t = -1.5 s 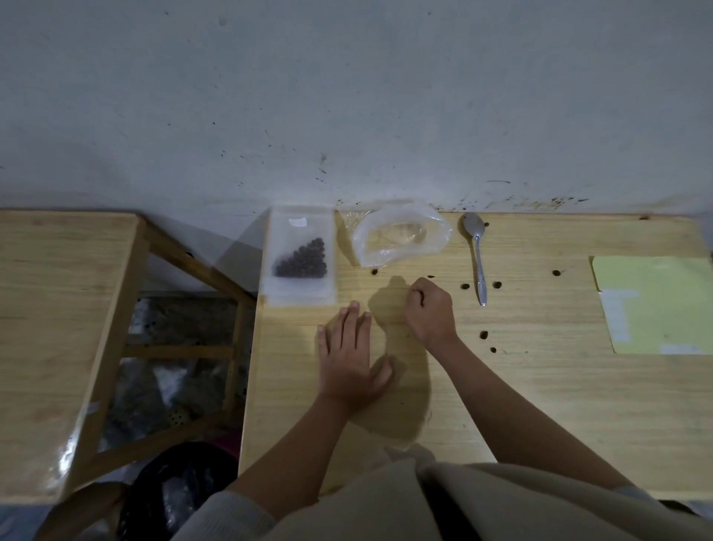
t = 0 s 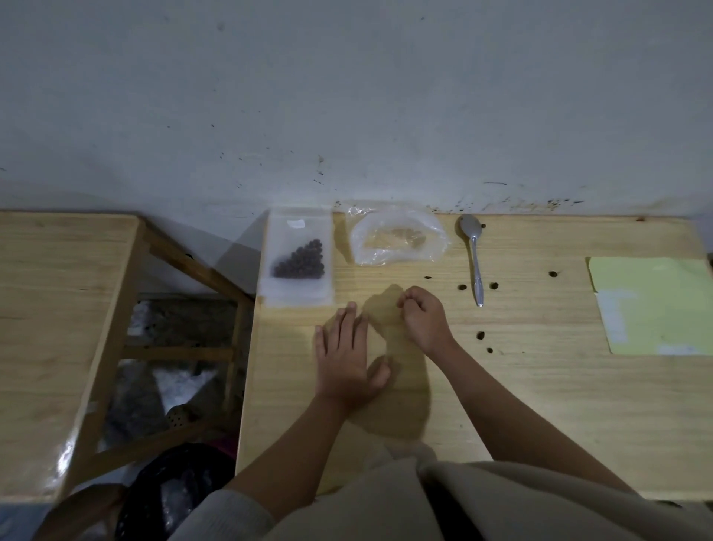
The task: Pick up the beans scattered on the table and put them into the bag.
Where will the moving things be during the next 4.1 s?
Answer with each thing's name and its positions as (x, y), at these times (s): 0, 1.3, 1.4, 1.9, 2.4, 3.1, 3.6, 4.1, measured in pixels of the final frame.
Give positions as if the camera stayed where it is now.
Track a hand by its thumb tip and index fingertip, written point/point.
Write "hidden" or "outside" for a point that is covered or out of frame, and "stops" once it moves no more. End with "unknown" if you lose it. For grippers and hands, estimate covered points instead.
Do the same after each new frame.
right hand: (408, 302)/(400, 310) (455, 309)/(449, 319) (461, 324)/(453, 331) (510, 377)/(494, 376) (510, 427)/(517, 420) (521, 430)/(518, 436) (513, 398)/(499, 397) (508, 374)/(492, 364)

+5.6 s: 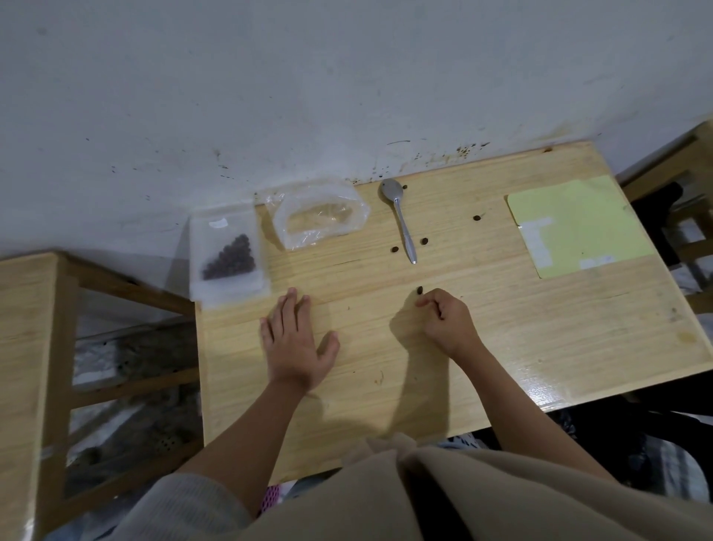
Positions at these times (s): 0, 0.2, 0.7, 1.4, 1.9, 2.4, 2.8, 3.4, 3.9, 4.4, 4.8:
left hand: (333, 333)/(305, 300) (333, 332)/(304, 300) (333, 333)/(306, 300) (357, 320)/(324, 290) (386, 294)/(356, 265) (385, 295)/(354, 262) (387, 294)/(354, 262) (388, 294)/(355, 262) (386, 296)/(355, 269) (410, 266)/(382, 242) (421, 267)/(380, 238)
right hand: (431, 306)/(417, 305) (437, 310)/(421, 305) (422, 293)/(421, 284) (418, 253)/(425, 285) (405, 243)/(403, 244) (398, 244)/(402, 247) (423, 248)/(424, 262) (426, 241)/(426, 245) (438, 227)/(437, 242) (417, 188)/(416, 202) (408, 188)/(404, 200)

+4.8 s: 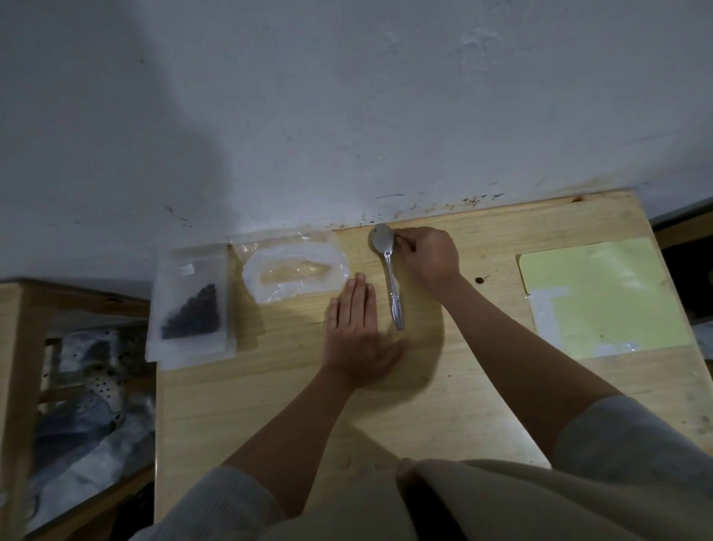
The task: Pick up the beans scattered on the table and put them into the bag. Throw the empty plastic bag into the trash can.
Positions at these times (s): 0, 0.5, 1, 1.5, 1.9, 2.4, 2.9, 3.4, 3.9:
clear empty plastic bag: (294, 267) (294, 267) (294, 267) (294, 267) (294, 267) (294, 267) (296, 257) (596, 384) outside
left hand: (406, 336)/(367, 291) (404, 338)/(366, 287) (402, 338)/(366, 287) (402, 337)/(366, 284) (402, 336)/(366, 284) (373, 329)/(348, 299) (268, 288)/(263, 257) (531, 418)/(546, 378) outside
right hand: (402, 238)/(397, 250) (455, 266)/(446, 288) (489, 279)/(474, 304) (472, 281)/(472, 279) (487, 278)/(484, 302) (443, 292)/(444, 320) (429, 341)/(428, 379) (682, 489)/(645, 469) outside

